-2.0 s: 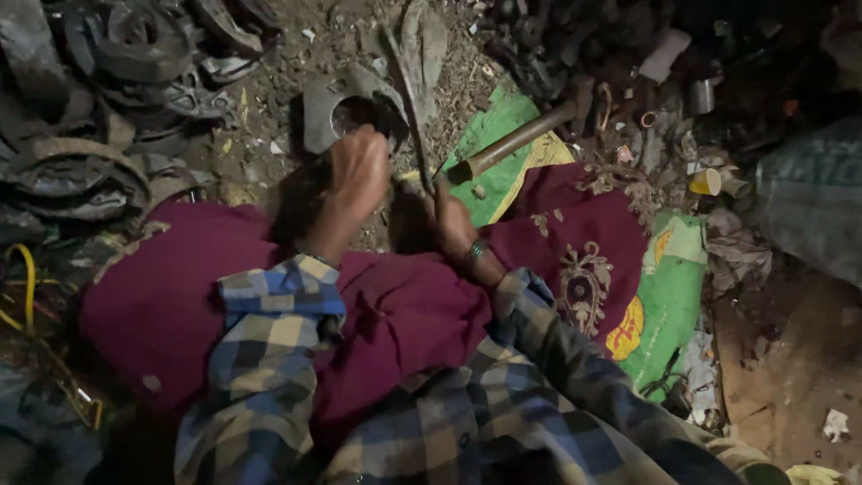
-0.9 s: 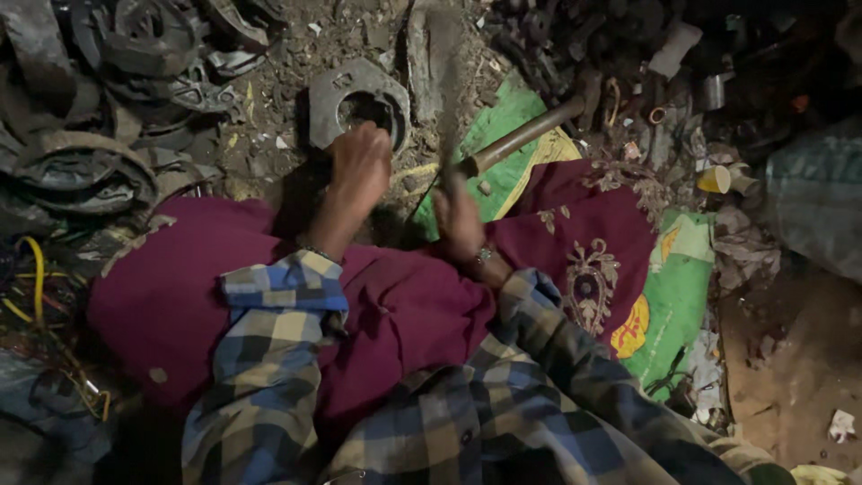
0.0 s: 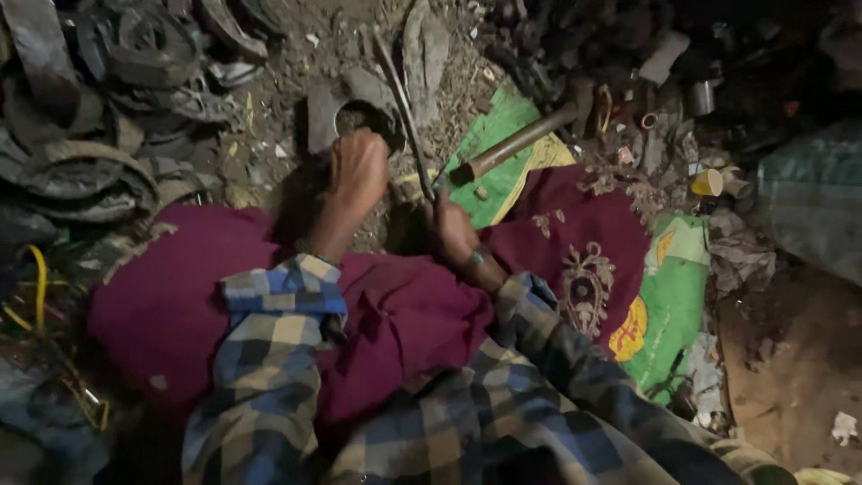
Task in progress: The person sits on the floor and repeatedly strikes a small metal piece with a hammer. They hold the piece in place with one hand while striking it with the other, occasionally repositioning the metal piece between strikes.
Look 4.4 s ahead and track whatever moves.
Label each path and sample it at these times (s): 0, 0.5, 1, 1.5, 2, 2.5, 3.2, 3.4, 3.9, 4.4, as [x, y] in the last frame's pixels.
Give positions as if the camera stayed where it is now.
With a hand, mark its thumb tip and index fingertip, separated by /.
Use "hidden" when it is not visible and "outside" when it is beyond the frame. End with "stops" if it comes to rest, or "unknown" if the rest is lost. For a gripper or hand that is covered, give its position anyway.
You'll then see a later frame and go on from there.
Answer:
long curved metal cleaver: [405, 110] [426, 103] [467, 88] [477, 103] [428, 98] [398, 121] [426, 122] [513, 83] [528, 93] [564, 94]
left hand: [373, 154]/[373, 161] [370, 154]/[372, 159] [380, 147]/[379, 153] [368, 153]/[373, 156] [382, 150]/[379, 133] [381, 145]/[367, 111] [354, 146]/[363, 131] [353, 150]/[361, 131] [360, 142]/[365, 126] [357, 138]/[360, 122]
right hand: [427, 203]/[444, 180] [429, 191]/[441, 181] [437, 188]/[445, 177] [436, 188]/[442, 179] [426, 190]/[437, 170] [417, 204]/[427, 189] [441, 209]/[453, 198] [460, 207]/[462, 199] [454, 209]/[459, 196] [471, 196]/[472, 189]

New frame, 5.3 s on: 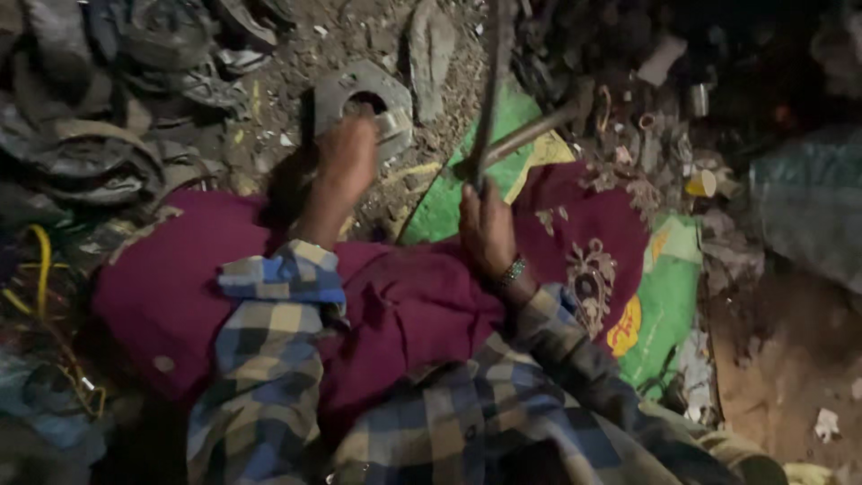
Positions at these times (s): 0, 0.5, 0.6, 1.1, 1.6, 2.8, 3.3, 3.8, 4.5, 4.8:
long curved metal cleaver: [493, 84] [489, 88] [573, 95] [521, 85] [509, 86] [409, 120] [421, 121] [411, 120] [486, 88] [428, 117]
left hand: [365, 127]/[366, 119] [366, 138]/[371, 138] [361, 133]/[365, 126] [356, 140]/[366, 130] [366, 126]/[368, 109] [362, 138]/[369, 118] stops
right hand: [465, 195]/[472, 191] [464, 199]/[467, 194] [469, 199]/[468, 196] [462, 201]/[466, 190] [462, 201]/[466, 189] [448, 210]/[461, 199] [449, 204]/[459, 195] [441, 204]/[454, 196] [464, 192]/[473, 187] [443, 200]/[455, 193]

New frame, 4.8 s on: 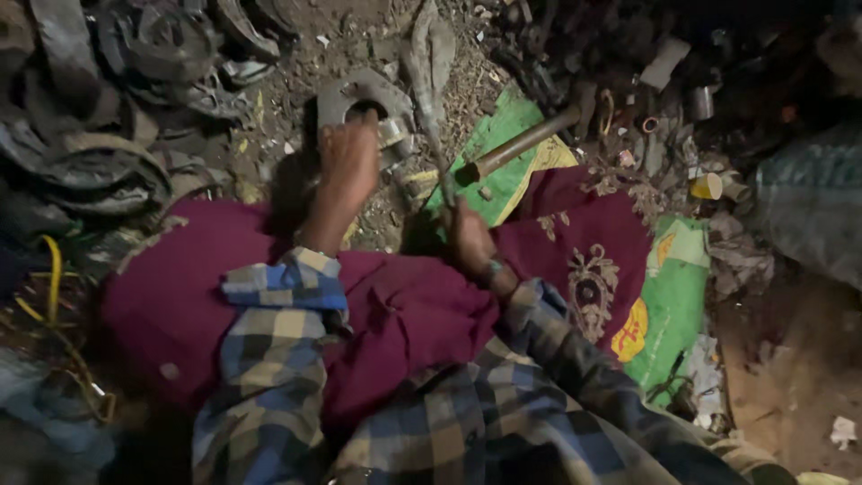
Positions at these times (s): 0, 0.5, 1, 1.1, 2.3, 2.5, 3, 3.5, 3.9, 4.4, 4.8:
long curved metal cleaver: [431, 124] [438, 124] [423, 137] [421, 140] [408, 146] [409, 144] [434, 124] [557, 150] [511, 105] [545, 138] [500, 110]
small curved metal brake shoe: [388, 131] [381, 135] [371, 125] [371, 124] [367, 151] [373, 146] [383, 140] [391, 133] [388, 129] stops
left hand: [365, 145]/[371, 124] [374, 161]/[364, 124] [375, 133]/[363, 130] [362, 112]/[360, 122] [347, 118]/[336, 164] [355, 115]/[344, 153] [366, 109]/[359, 139] [372, 104]/[364, 141] [365, 98]/[359, 134] [363, 97]/[359, 128] [360, 94]/[359, 124]
right hand: [446, 206]/[459, 198] [433, 195]/[441, 192] [415, 218]/[432, 207] [414, 221]/[430, 209] [404, 230]/[412, 224] [408, 231]/[414, 218] [425, 231]/[434, 214] [452, 227]/[452, 218] [450, 224]/[456, 210] [448, 227]/[450, 223] [448, 230]/[456, 220]

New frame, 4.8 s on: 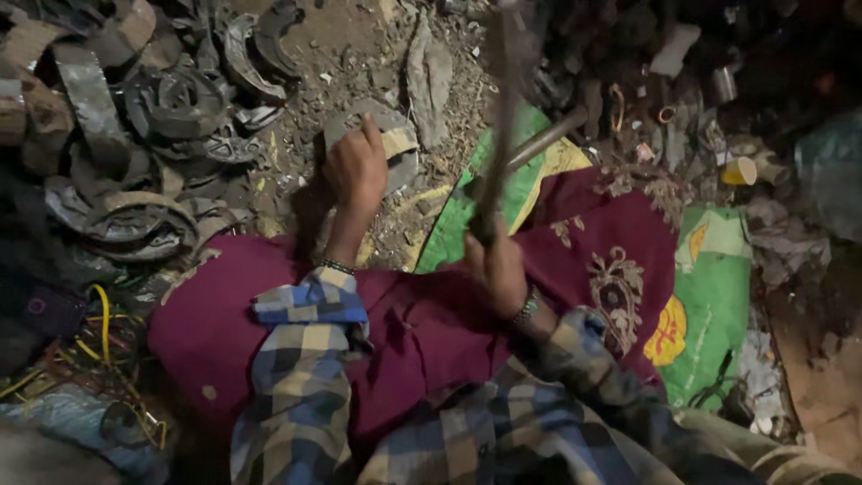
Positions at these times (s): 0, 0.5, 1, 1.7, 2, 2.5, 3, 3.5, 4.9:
long curved metal cleaver: [509, 115] [508, 112] [556, 124] [426, 146] [632, 198] [606, 105] [598, 118] [645, 125] [607, 131]
left hand: [369, 117]/[372, 145] [367, 116]/[369, 153] [367, 113]/[367, 149] [372, 112]/[373, 146] [372, 120]/[378, 158] [375, 115]/[371, 153] [382, 118]/[381, 156] [381, 122]/[382, 166] [383, 116]/[380, 154]
right hand: [468, 239]/[476, 229] [470, 240]/[478, 227] [476, 225]/[479, 227] [453, 244]/[469, 231] [470, 228]/[482, 219] [479, 228]/[489, 213] [474, 229]/[477, 216] [495, 225]/[489, 212] [483, 227]/[479, 219]

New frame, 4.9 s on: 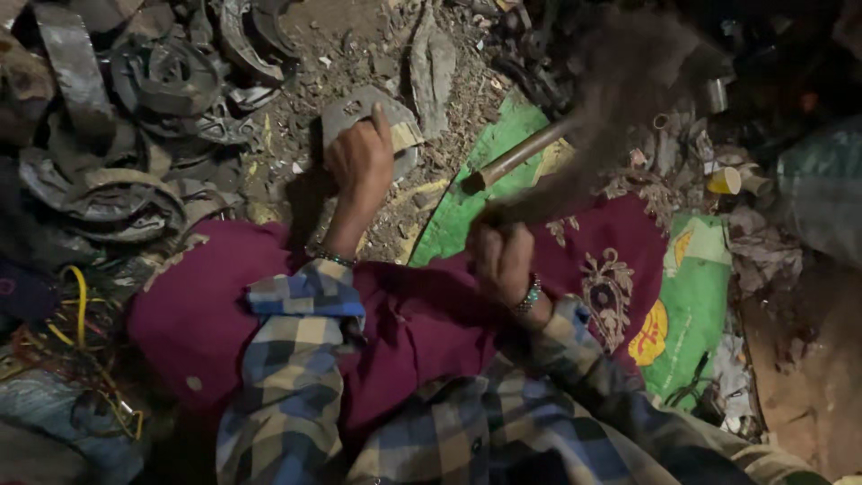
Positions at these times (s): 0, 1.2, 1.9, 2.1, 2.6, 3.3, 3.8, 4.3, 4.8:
long curved metal cleaver: [603, 135] [426, 137] [558, 101] [446, 132] [438, 133] [487, 105] [490, 102] [524, 97] [563, 102]
right hand: [476, 224]/[472, 216] [457, 226]/[461, 223] [479, 215]/[483, 206] [460, 215]/[465, 213] [457, 227]/[467, 212] [471, 220]/[472, 221] [476, 207]/[476, 217] [495, 202]/[482, 223] [478, 212]/[479, 215]

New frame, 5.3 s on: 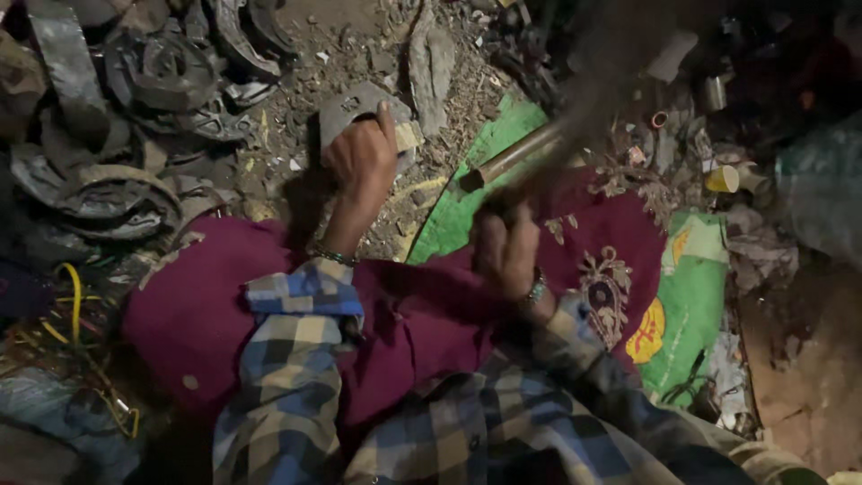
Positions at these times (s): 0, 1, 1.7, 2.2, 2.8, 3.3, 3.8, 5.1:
long curved metal cleaver: [593, 108] [650, 136] [433, 121] [451, 125] [473, 105] [473, 97] [510, 96] [444, 127]
right hand: [479, 217]/[475, 208] [485, 213]/[481, 205] [458, 213]/[465, 209] [459, 213]/[466, 209] [468, 216]/[471, 203] [464, 213]/[466, 207] [476, 208]/[478, 204] [458, 213]/[469, 202]

